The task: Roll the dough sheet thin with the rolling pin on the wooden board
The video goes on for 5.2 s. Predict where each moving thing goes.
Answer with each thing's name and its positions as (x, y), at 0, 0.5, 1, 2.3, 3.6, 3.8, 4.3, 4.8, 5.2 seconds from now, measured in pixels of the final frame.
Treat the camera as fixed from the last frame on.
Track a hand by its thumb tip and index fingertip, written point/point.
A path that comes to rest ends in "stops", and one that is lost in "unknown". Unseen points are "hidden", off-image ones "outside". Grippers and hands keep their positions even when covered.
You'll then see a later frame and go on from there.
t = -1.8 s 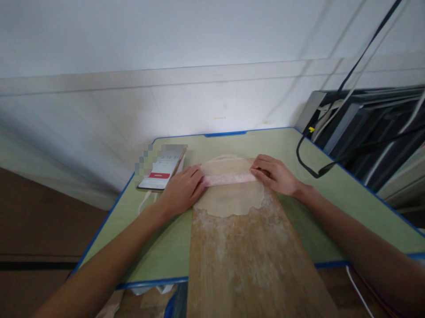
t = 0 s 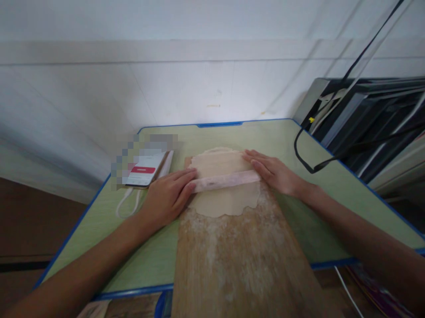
floury wooden rolling pin: (226, 181) (221, 179) (222, 182) (228, 213) (214, 221) (214, 223) (218, 221) (224, 220) (231, 189)
flat round dough sheet: (222, 185) (222, 185) (222, 185) (222, 185) (216, 181) (217, 180) (220, 182) (225, 187) (226, 195)
left hand: (195, 183)/(200, 176) (188, 184)/(185, 193) (191, 189)/(179, 201) (201, 248)/(188, 241) (175, 195)/(191, 186) (178, 193)/(192, 188) (183, 198)/(193, 193) (197, 228)/(209, 224) (197, 236)/(215, 219)
right hand: (250, 163)/(239, 158) (250, 153)/(239, 151) (251, 162)/(238, 156) (264, 196)/(244, 196) (240, 205)/(247, 191) (241, 206)/(247, 192) (252, 197)/(255, 187) (260, 198)/(259, 181) (263, 184)/(265, 165)

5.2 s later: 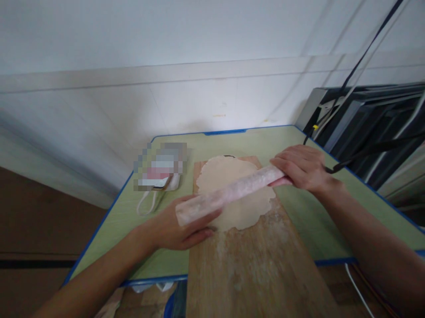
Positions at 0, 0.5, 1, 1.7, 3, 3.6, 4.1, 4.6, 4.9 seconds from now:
floury wooden rolling pin: (238, 190) (234, 178) (232, 194) (240, 211) (236, 220) (240, 220) (234, 211) (241, 222) (238, 193)
left hand: (209, 232)/(224, 217) (180, 197)/(191, 196) (207, 203)/(213, 177) (211, 265)/(231, 206) (231, 251)/(232, 197) (224, 277)/(233, 201) (225, 227)/(224, 184) (228, 241)/(231, 202) (216, 192)/(216, 182)
right hand: (267, 185)/(269, 168) (260, 182)/(266, 173) (252, 191)/(240, 169) (271, 218)/(240, 198) (253, 244)/(226, 199) (261, 253)/(235, 196) (258, 223)/(240, 181) (265, 235)/(238, 201) (257, 190)/(243, 173)

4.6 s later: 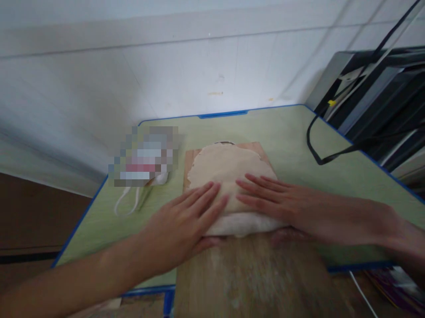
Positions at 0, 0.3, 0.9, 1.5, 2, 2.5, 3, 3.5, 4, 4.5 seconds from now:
floury wooden rolling pin: (239, 223) (236, 188) (234, 179) (230, 180) (234, 174) (236, 188) (234, 188) (235, 184) (235, 197) (231, 182)
left hand: (224, 247)/(227, 198) (210, 188)/(210, 174) (210, 180)/(209, 162) (206, 194)/(206, 164) (209, 179)/(207, 160) (215, 212)/(219, 173) (213, 216)/(221, 174) (210, 182)/(215, 165) (214, 215)/(216, 175) (211, 190)/(212, 164)
right hand: (268, 239)/(235, 199) (259, 185)/(242, 164) (256, 178)/(242, 159) (265, 189)/(244, 161) (253, 161)/(241, 147) (257, 189)/(234, 168) (258, 192)/(238, 162) (255, 175)/(240, 153) (262, 219)/(236, 178) (255, 186)/(237, 160)

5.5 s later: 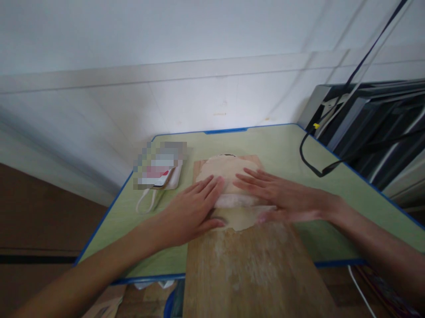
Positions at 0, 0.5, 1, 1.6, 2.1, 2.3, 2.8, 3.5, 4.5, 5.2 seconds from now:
floury wooden rolling pin: (235, 201) (235, 193) (235, 190) (235, 196) (234, 181) (234, 186) (233, 182) (233, 189) (233, 183) (233, 188)
left hand: (225, 222)/(223, 182) (215, 198)/(217, 176) (216, 187)/(220, 176) (223, 204)/(221, 179) (214, 179)/(215, 171) (215, 189)/(216, 175) (216, 184)/(218, 171) (224, 199)/(223, 181) (219, 186)/(219, 174) (216, 208)/(224, 183)
right hand: (256, 220)/(234, 183) (251, 197)/(238, 172) (252, 183)/(239, 165) (249, 205)/(237, 179) (253, 174)/(243, 165) (251, 186)/(245, 166) (247, 180)/(242, 167) (243, 197)/(239, 176) (246, 178)/(241, 168) (250, 191)/(237, 173)

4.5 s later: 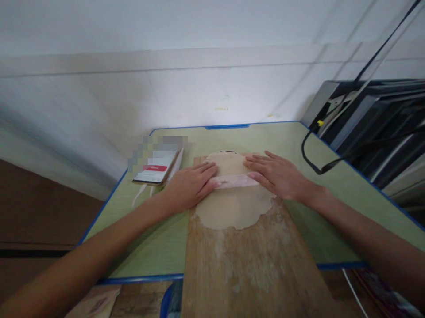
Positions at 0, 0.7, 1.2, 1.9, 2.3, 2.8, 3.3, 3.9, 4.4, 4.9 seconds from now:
left hand: (219, 184)/(219, 172) (216, 207)/(224, 180) (211, 192)/(217, 171) (209, 176)/(211, 166) (214, 190)/(212, 176) (210, 173)/(211, 165) (215, 183)/(209, 163) (215, 185)/(209, 165) (213, 174)/(211, 164) (219, 190)/(213, 168)
right hand: (248, 176)/(242, 166) (252, 190)/(238, 170) (252, 180)/(239, 165) (252, 170)/(241, 159) (255, 197)/(240, 171) (255, 172)/(242, 162) (256, 184)/(241, 166) (256, 191)/(242, 167) (253, 171)/(240, 157) (255, 191)/(238, 170)

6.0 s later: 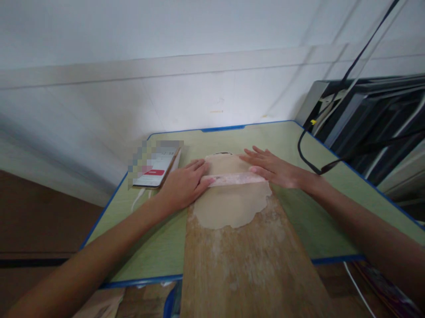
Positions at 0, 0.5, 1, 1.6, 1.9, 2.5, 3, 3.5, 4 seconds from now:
floury wooden rolling pin: (232, 178) (229, 187) (229, 184) (230, 176) (230, 182) stops
left hand: (212, 178)/(209, 166) (211, 195)/(208, 174) (211, 189)/(205, 171) (209, 175)/(209, 166) (212, 190)/(210, 171) (210, 179)/(209, 166) (213, 188)/(210, 171) stops
right hand: (249, 170)/(238, 157) (252, 192)/(237, 172) (254, 180)/(241, 164) (248, 166)/(238, 159) (251, 179)/(238, 165) (249, 174)/(236, 161) (247, 189)/(236, 166) (248, 188)/(237, 167) (253, 172)/(237, 161)

